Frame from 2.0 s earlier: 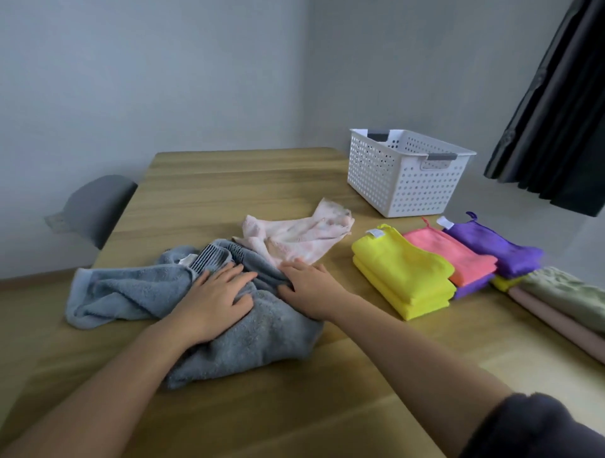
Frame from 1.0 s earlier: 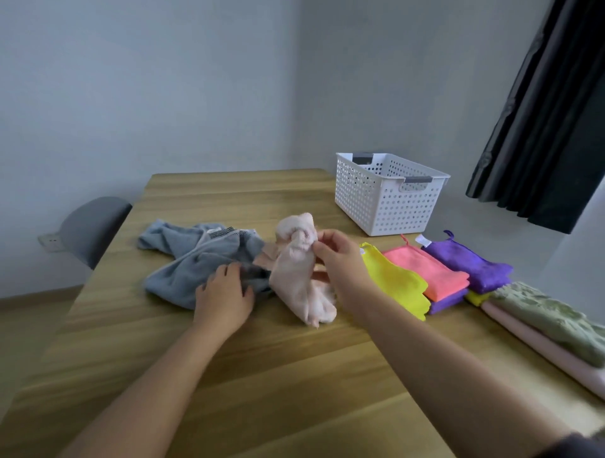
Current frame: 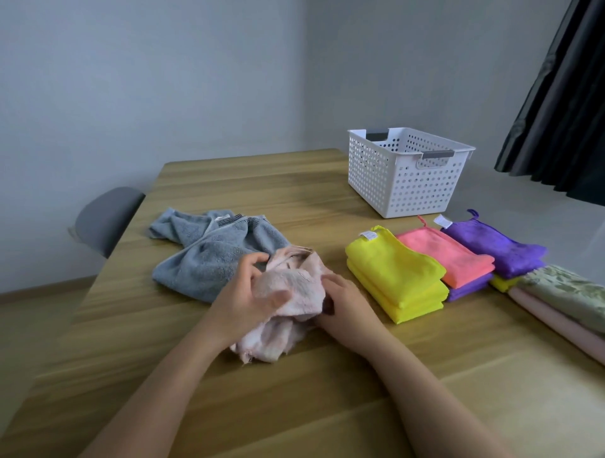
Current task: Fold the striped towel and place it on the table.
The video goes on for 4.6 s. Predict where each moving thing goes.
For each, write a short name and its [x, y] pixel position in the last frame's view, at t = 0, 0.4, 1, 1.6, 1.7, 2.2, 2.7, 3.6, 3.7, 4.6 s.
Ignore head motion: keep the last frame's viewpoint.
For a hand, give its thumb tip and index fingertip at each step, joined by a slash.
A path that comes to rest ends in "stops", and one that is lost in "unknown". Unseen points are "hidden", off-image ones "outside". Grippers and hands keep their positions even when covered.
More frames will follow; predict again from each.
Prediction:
pink and white striped towel: [286, 300] [273, 280] [299, 299] [320, 277] [317, 321] [407, 315] [399, 309] [368, 279] [320, 271] [336, 356]
left hand: [300, 298]/[276, 261] [234, 267]/[234, 250] [252, 205]/[237, 199] [253, 174]/[218, 167] [331, 229]/[281, 192] [384, 212]/[370, 209] [358, 237]/[365, 224] [221, 93]/[213, 123] [170, 66]/[165, 97] [299, 228]/[305, 189]
right hand: [314, 313]/[307, 290] [345, 261]/[342, 268] [404, 201]/[391, 209] [416, 136]/[407, 156] [382, 143]/[379, 160] [375, 145]/[376, 171] [392, 97]/[392, 125] [491, 179]/[557, 161] [510, 159]/[573, 153] [323, 159]/[328, 168]

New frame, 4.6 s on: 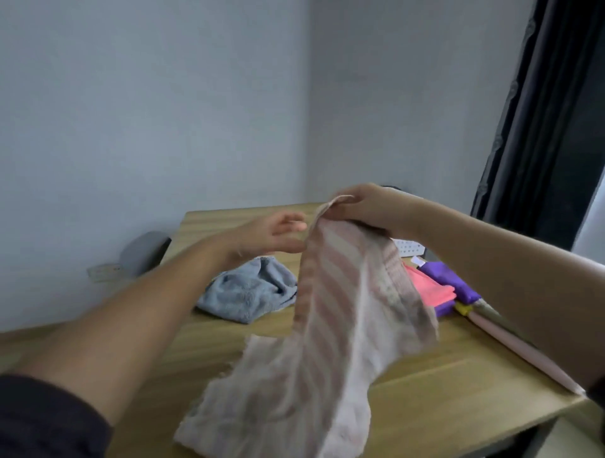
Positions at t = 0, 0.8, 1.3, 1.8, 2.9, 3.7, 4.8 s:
pink and white striped towel: [331, 335] [292, 320] [308, 331] [313, 310] [320, 299] [314, 270] [291, 403]
left hand: [308, 253]/[312, 231] [262, 186]/[281, 186] [242, 278]/[250, 261] [210, 220]/[205, 227] [209, 222]/[212, 226] [186, 185]/[185, 205] [308, 326]/[306, 317]
right hand: [322, 214]/[325, 219] [318, 301]/[308, 327] [371, 295]/[358, 276] [404, 229]/[407, 232] [429, 235]/[424, 227] [445, 199]/[452, 214] [350, 324]/[354, 320]

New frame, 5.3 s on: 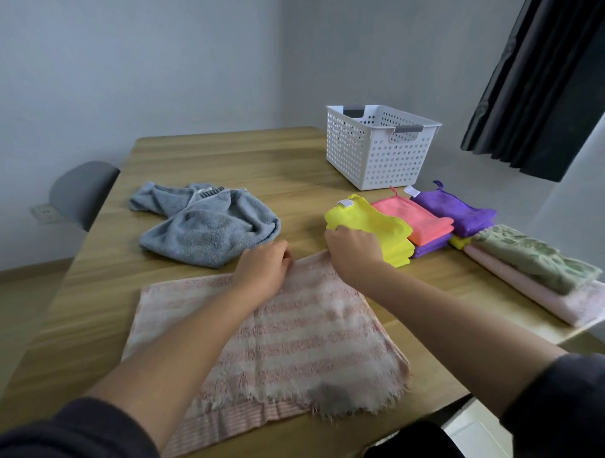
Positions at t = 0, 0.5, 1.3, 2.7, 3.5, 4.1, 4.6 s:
pink and white striped towel: [274, 340] [264, 346] [294, 366] [309, 339] [302, 330] [295, 342] [307, 335]
left hand: [289, 252]/[288, 256] [293, 283]/[294, 257] [274, 387]/[274, 320] [238, 285]/[240, 307] [233, 289]/[235, 267] [280, 324]/[256, 286] [303, 337]/[292, 291]
right hand: [346, 250]/[334, 242] [323, 261]/[317, 254] [317, 329]/[311, 277] [361, 285]/[358, 298] [362, 274]/[358, 265] [301, 325]/[301, 282] [303, 309]/[303, 273]

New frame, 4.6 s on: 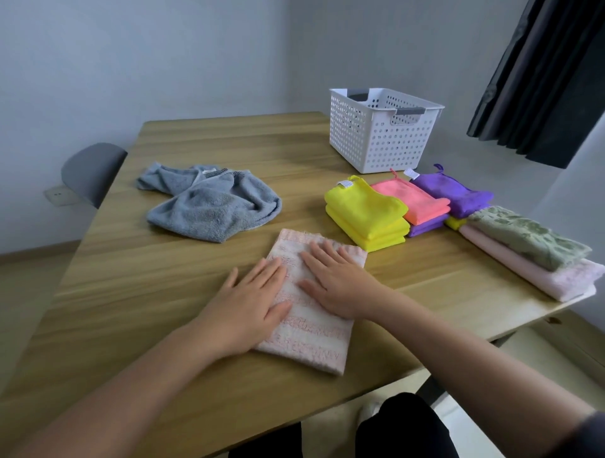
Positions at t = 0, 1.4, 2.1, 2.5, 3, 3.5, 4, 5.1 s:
pink and white striped towel: [302, 302] [296, 284] [294, 284] [295, 283] [297, 285] [294, 283] stops
left hand: [297, 300]/[289, 261] [266, 255]/[273, 253] [258, 244]/[265, 249] [266, 243]/[262, 250] [257, 238]/[261, 245] [248, 226]/[251, 224] [246, 238]/[240, 246] [275, 251]/[262, 226]
right hand: [299, 278]/[301, 247] [295, 237]/[291, 227] [290, 244]/[285, 217] [291, 240]/[287, 218] [292, 242]/[288, 219] [290, 242]/[287, 222] [288, 243]/[287, 229] [296, 260]/[303, 230]

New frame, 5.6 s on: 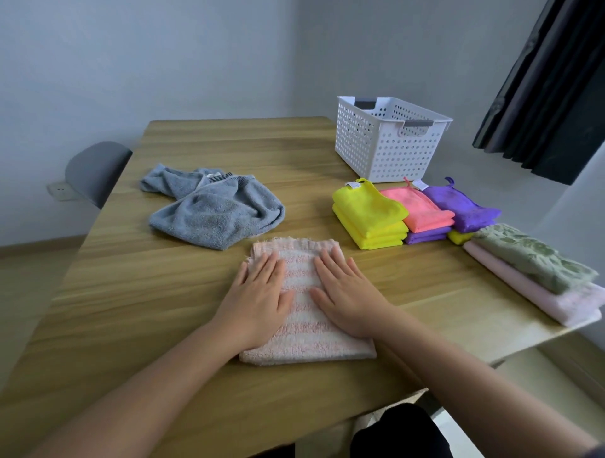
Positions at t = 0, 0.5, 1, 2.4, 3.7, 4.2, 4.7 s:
pink and white striped towel: [302, 302] [322, 361] [329, 372] [318, 320] [319, 303] [315, 302] [396, 300]
left hand: [294, 288]/[283, 251] [316, 409]/[320, 328] [292, 446]/[318, 397] [306, 319]/[290, 280] [291, 287]/[282, 255] [272, 259]/[270, 249] [277, 267]/[271, 245]
right hand: [307, 284]/[316, 252] [350, 388]/[332, 341] [376, 405]/[348, 367] [333, 315]/[334, 280] [348, 282]/[347, 274] [292, 301]/[293, 277] [376, 303]/[370, 268]

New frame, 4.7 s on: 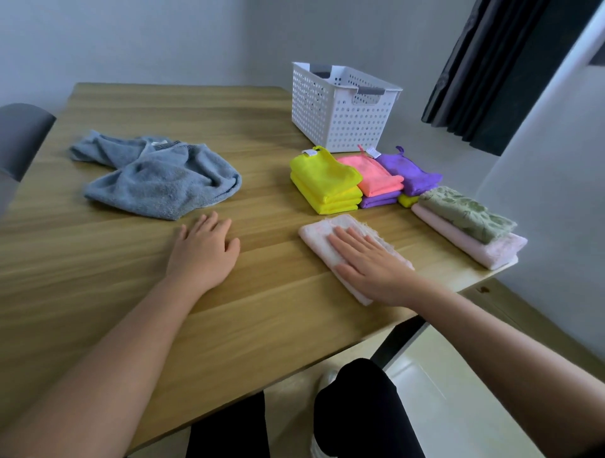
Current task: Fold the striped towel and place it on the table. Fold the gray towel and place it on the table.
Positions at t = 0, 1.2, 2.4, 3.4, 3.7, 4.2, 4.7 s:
pink and white striped towel: [352, 257] [407, 238] stops
gray towel: [163, 177] [163, 177] [228, 242] [224, 248] [226, 248] [234, 237] [205, 177]
left hand: [235, 234]/[228, 212] [208, 210]/[192, 185] [239, 206]/[228, 205] [186, 203]/[223, 169] [200, 195]/[197, 189] [193, 163]/[185, 164] outside
right hand: [334, 261]/[328, 230] [255, 228]/[251, 201] [254, 211]/[252, 198] [269, 213]/[267, 193] [265, 214]/[268, 196] [291, 195]/[297, 192] [361, 109]/[356, 96]

